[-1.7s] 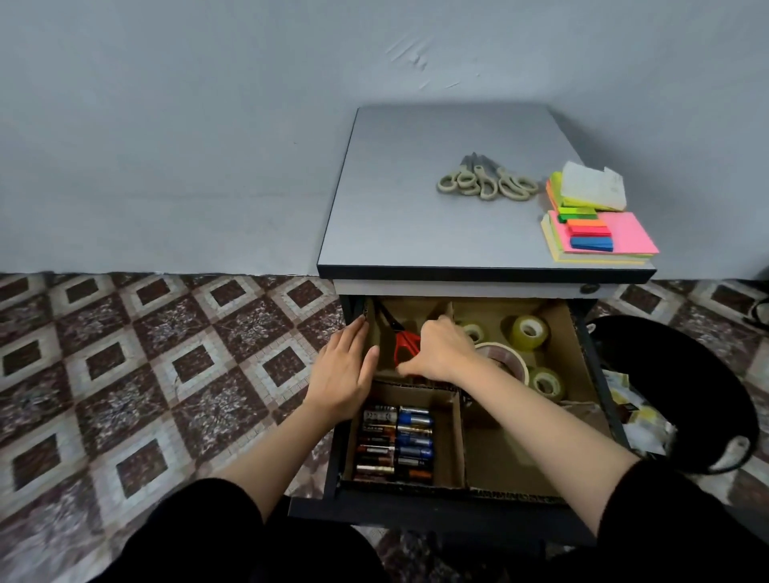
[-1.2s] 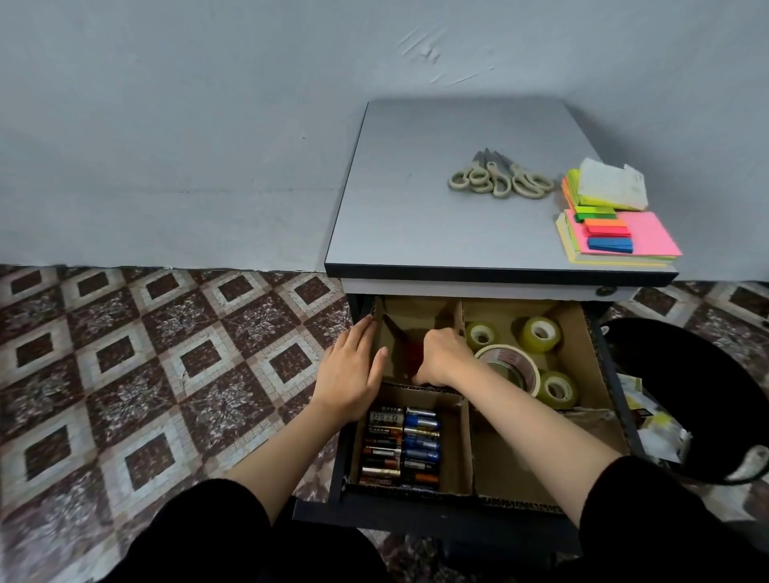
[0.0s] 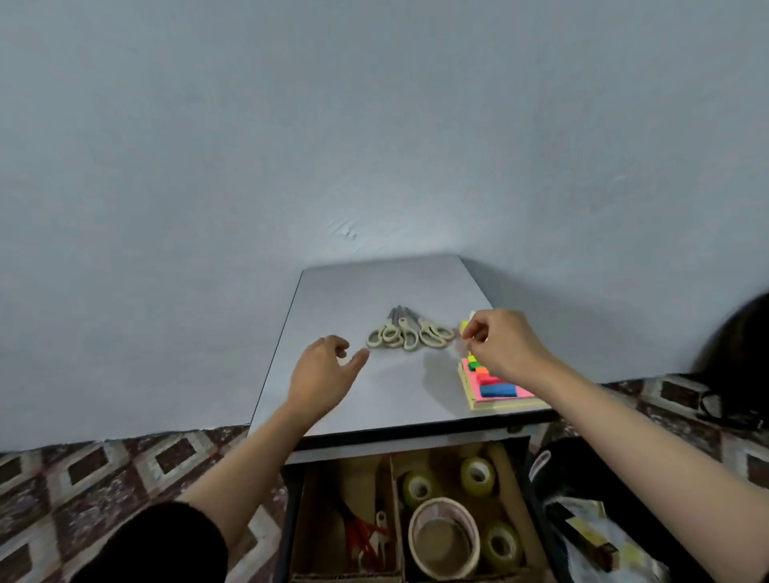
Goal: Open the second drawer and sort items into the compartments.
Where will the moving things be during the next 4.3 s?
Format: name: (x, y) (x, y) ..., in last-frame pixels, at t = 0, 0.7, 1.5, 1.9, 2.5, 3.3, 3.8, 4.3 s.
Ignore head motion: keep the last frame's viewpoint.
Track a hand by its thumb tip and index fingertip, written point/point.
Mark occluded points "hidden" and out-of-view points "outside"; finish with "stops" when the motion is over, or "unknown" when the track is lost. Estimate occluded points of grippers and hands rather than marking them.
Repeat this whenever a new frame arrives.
beige-handled scissors: (384, 331) (381, 325) (348, 368) (329, 411) (334, 518) (343, 546) (328, 532) (328, 532)
large beige-handled scissors: (429, 328) (427, 331) (420, 353) (401, 362) (420, 445) (424, 457) (356, 524) (348, 521)
left hand: (365, 347)/(348, 343) (388, 335)/(363, 339) (346, 395)/(324, 379) (335, 438)/(296, 428) (343, 556)/(318, 543) (351, 510)/(341, 501) (320, 526)/(309, 481) (307, 531)/(307, 483)
right hand: (475, 337)/(463, 341) (421, 342)/(427, 335) (394, 356)/(412, 356) (375, 373)/(387, 377) (422, 474)/(411, 450) (430, 503)/(418, 461) (349, 563)/(366, 550) (339, 535)/(356, 526)

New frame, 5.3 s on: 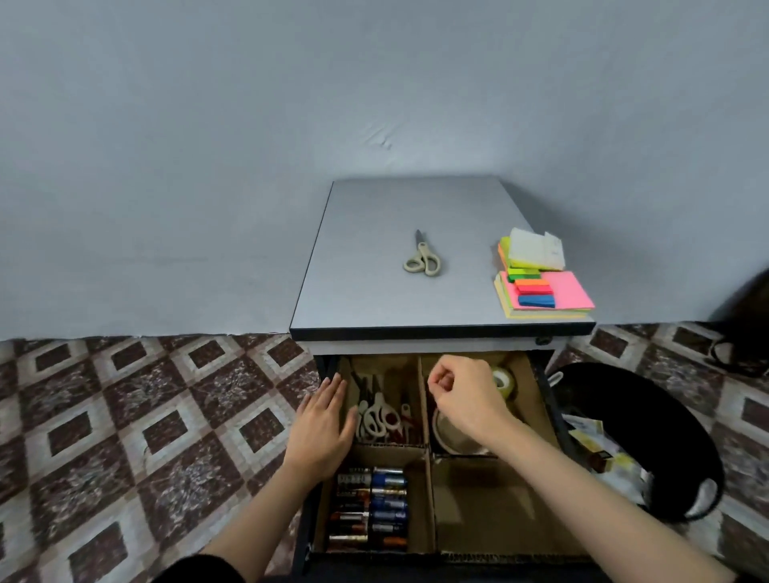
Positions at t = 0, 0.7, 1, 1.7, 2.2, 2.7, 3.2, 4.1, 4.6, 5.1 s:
small beige-handled scissors: (423, 254) (423, 254) (424, 247) (443, 294) (440, 407) (377, 399) (371, 398) (386, 405) stops
left hand: (359, 400)/(346, 372) (370, 284)/(361, 267) (373, 290)/(362, 269) (368, 293)/(361, 268) (365, 407)/(352, 371) (354, 409)/(345, 377) (357, 408)/(345, 376) (367, 401)/(357, 377) (532, 300)/(528, 288) (529, 305)/(528, 289)
right hand: (432, 384)/(426, 389) (418, 277)/(442, 262) (394, 258)/(445, 242) (422, 317)/(455, 303) (426, 439)/(446, 434) (355, 415)/(382, 416) (375, 411)/(377, 386) (528, 335)/(529, 338) (575, 290)/(575, 291) (583, 305)/(592, 303)

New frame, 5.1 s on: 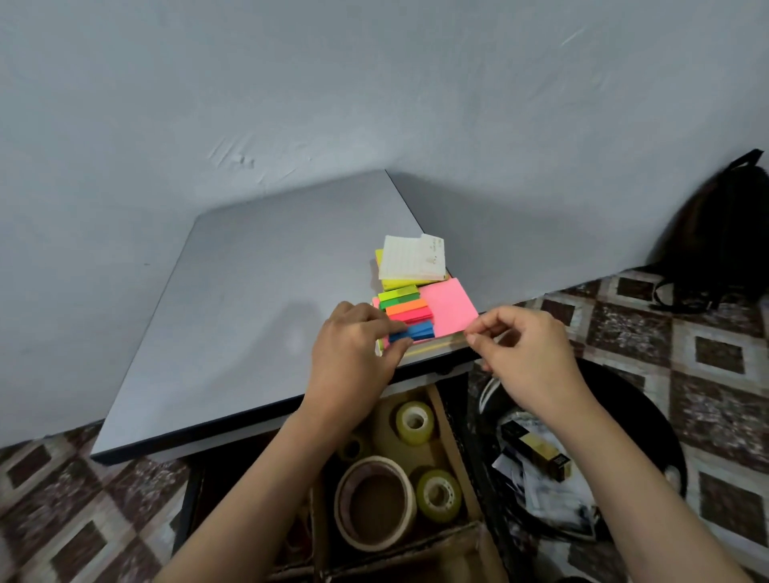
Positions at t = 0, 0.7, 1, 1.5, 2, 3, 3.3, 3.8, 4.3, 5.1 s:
blue sticky flag pad: (412, 329) (415, 329) (409, 322) (375, 313) (353, 325) (328, 357) (335, 366) (349, 381) outside outside
blue sticky flag pad: (417, 335) (417, 335) (417, 335) (406, 337) (407, 336) (420, 338) (425, 336) (423, 335) (395, 449) (396, 471)
thin blue sticky flag strip: hidden hidden hidden hidden hidden (411, 332) (419, 350) (429, 455) stops
left hand: (406, 345)/(401, 325) (417, 322)/(419, 301) (407, 319)/(406, 297) (368, 318)/(373, 303) (343, 330)/(349, 316) (315, 365)/(320, 347) (325, 376)/(328, 356) (340, 389)/(342, 366) outside outside
right hand: (465, 334)/(466, 336) (461, 335)/(459, 338) (460, 337)/(458, 337) (418, 334)/(414, 321) (399, 330)/(395, 313) (412, 341)/(418, 331) (417, 339)/(420, 328) (420, 335)/(420, 324) (393, 457)/(395, 450) (391, 475)/(396, 469)

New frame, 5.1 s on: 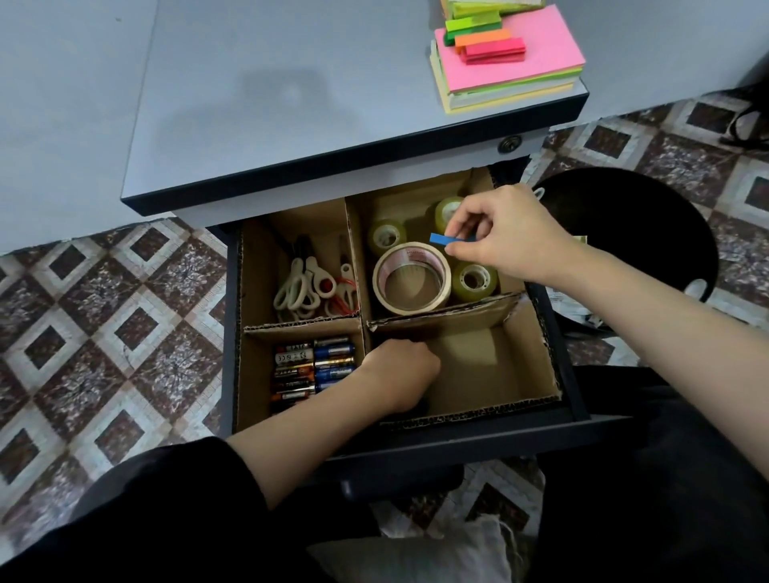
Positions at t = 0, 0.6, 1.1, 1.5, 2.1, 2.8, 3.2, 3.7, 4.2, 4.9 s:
blue sticky flag pad: (420, 396) (411, 411) stops
blue sticky flag pad: (446, 240) (450, 238) (418, 329) (408, 399) (410, 409) stops
left hand: (415, 366)/(420, 363) (413, 368)/(419, 364) (351, 273)/(361, 266) (351, 276)/(357, 269) (353, 276)/(356, 267) (353, 277)/(357, 269) (354, 278)/(358, 270) (459, 238)/(444, 249) (451, 234)/(450, 230) (454, 237)/(446, 227)
right hand: (439, 246)/(444, 241) (447, 247)/(450, 237) (423, 349)/(432, 338) (416, 394)/(416, 393) (414, 389)/(406, 393) (423, 389)/(417, 386) (419, 383)/(400, 375) (546, 191)/(535, 198) (558, 191)/(548, 198) (541, 202)/(533, 209)

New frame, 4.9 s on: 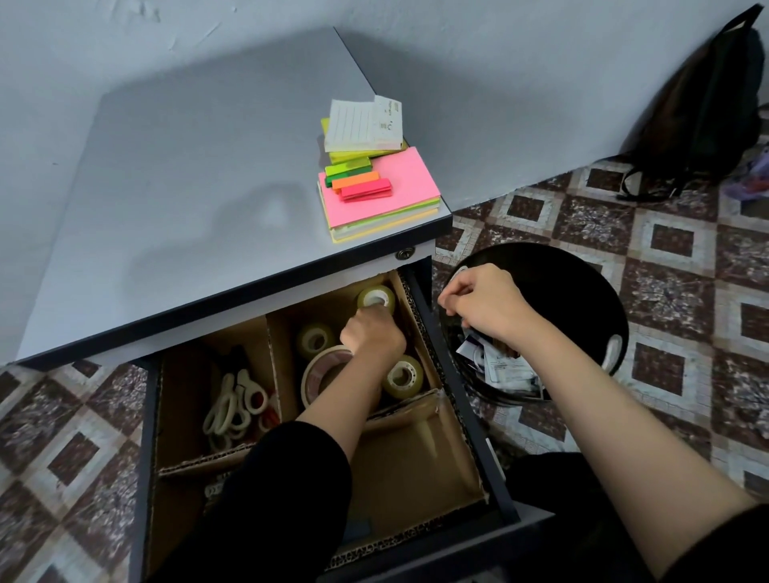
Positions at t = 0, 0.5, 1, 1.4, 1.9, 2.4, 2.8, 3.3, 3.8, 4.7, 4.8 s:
thin blue sticky flag strip: hidden (386, 345) (346, 515) (351, 523) (352, 528) (347, 531) (349, 530) (348, 534) (348, 534) hidden hidden
left hand: (380, 332)/(374, 322) (377, 348)/(380, 340) (348, 472)/(355, 470) (349, 492)/(353, 484) (352, 483)/(360, 471) (360, 493)/(379, 512) (366, 492)/(381, 509) (370, 490)/(364, 493) (354, 464)/(358, 479) (257, 211)/(268, 209) (258, 211)/(267, 209)
right hand: (447, 297)/(438, 306) (433, 292)/(423, 298) (332, 430)/(330, 427) (352, 421)/(349, 421) (353, 423)/(349, 417) (353, 424)/(348, 414) (353, 423)/(347, 415) (354, 422)/(347, 414) (354, 402)/(355, 409) (370, 183)/(364, 174) (379, 191)/(373, 179)

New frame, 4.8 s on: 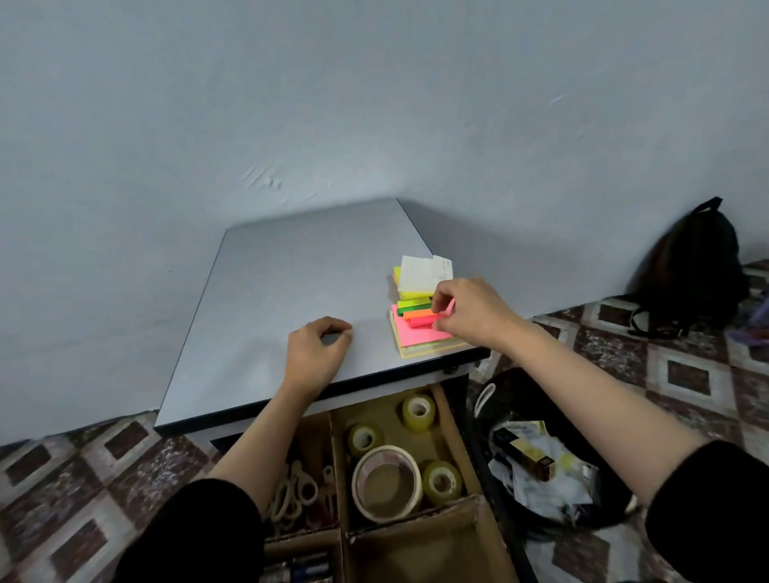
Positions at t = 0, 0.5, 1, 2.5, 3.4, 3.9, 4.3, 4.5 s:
pink sticky flag pad: (424, 320) (424, 320) (423, 319) (453, 308) (449, 315) (449, 323) (416, 448) (402, 475)
pink sticky flag pad: (422, 325) (422, 325) (422, 325) (435, 324) (436, 333) (436, 359) (401, 506) (403, 578)
left hand: (346, 327)/(351, 325) (346, 322)/(349, 323) (346, 322)/(349, 323) (420, 332)/(422, 331) (425, 332)/(430, 322) (424, 363)/(424, 353) (391, 512)/(394, 503) (385, 572)/(400, 558)
right hand: (436, 321)/(432, 313) (443, 318)/(433, 310) (442, 318)/(436, 312) (465, 313)/(458, 302) (469, 319)/(452, 309) (464, 325)/(454, 315) (434, 451)/(423, 445) (422, 473)/(410, 473)

